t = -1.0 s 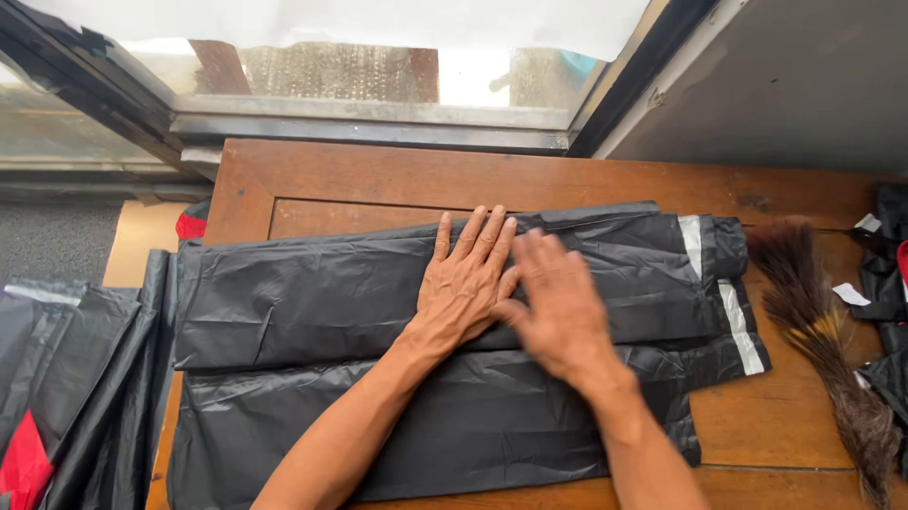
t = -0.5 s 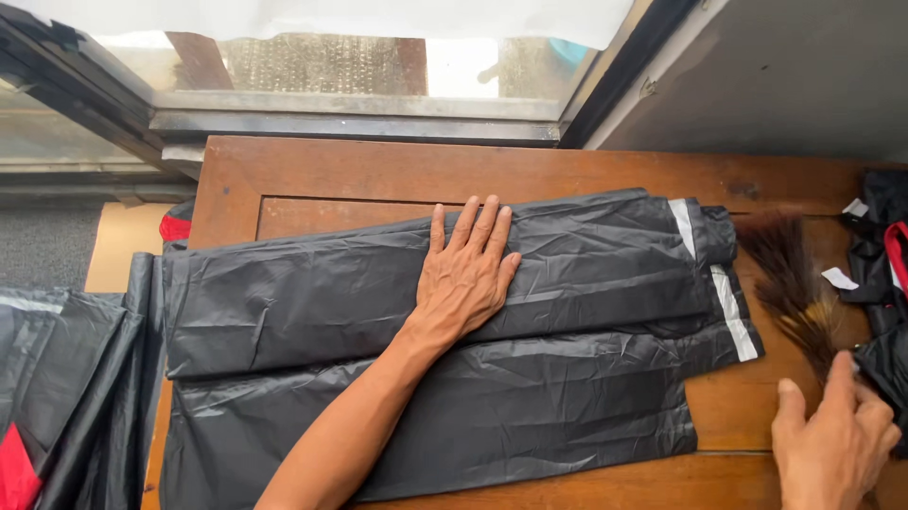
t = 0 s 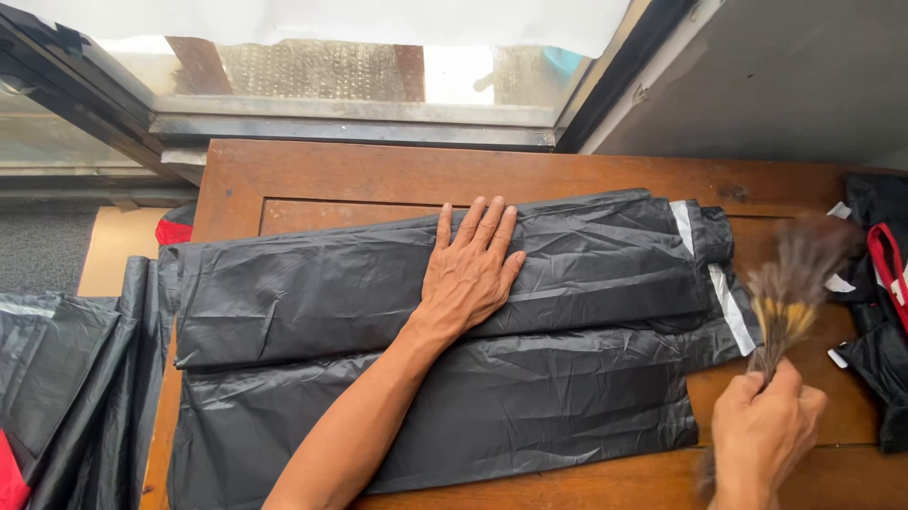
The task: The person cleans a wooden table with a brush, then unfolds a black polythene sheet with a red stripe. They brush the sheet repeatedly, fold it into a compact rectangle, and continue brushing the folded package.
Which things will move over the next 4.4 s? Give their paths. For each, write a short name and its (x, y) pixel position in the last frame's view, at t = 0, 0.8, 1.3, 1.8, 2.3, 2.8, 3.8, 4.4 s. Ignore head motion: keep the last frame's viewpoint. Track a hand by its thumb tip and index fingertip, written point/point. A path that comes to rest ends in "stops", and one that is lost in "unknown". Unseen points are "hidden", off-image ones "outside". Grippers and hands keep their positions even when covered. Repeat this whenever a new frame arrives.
brown feather duster: (779, 323) (601, 273) (616, 278) (480, 317) (293, 374) (507, 413) (435, 439) (582, 330)
black polythene sheet with reflective stripes: (447, 347) (445, 346) (447, 343) (457, 337) (465, 338) (458, 341) (454, 351) (451, 352)
left hand: (522, 253)/(514, 208) (514, 259)/(506, 224) (523, 237)/(516, 197) (517, 261)/(505, 244) (519, 277)/(498, 237) (437, 339)/(477, 284) (451, 267)/(482, 237) (441, 266)/(465, 260)
right hand: (752, 377)/(773, 361) (616, 325)/(615, 284) (630, 342)/(640, 293) (469, 365)/(476, 319) (366, 410)/(346, 373) (550, 449)/(532, 408) (496, 493)/(476, 433) (594, 378)/(600, 332)

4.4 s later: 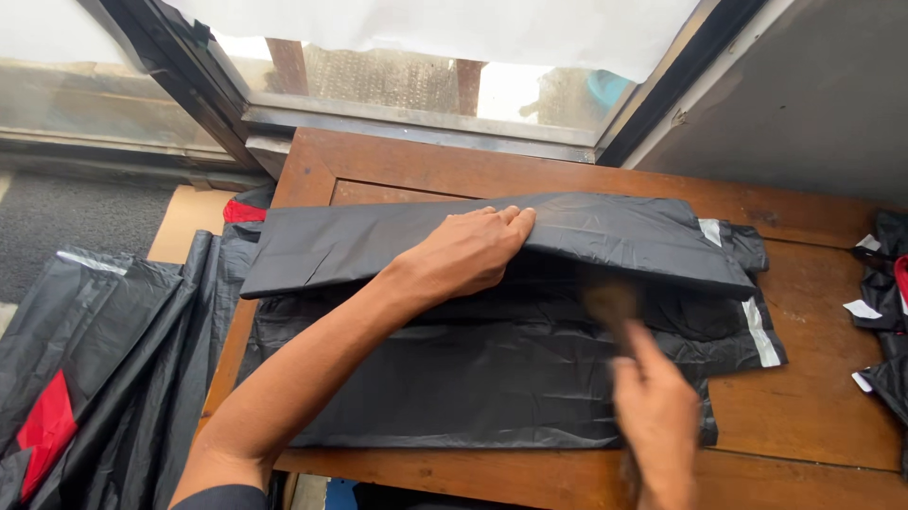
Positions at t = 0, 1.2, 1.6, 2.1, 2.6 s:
brown feather duster: (611, 305) (703, 374) (473, 393) (673, 330) (757, 377)
black polythene sheet with reflective stripes: (490, 319) (504, 321) (503, 314) (502, 310) (523, 313)
left hand: (488, 241)/(510, 238) (502, 291)/(537, 249) (525, 291)/(537, 246) (523, 291)/(536, 249) (530, 337)/(559, 292)
right hand: (618, 362)/(626, 323) (698, 437)/(713, 392) (513, 450)/(500, 395) (685, 387)/(687, 348) (779, 436)/(796, 405)

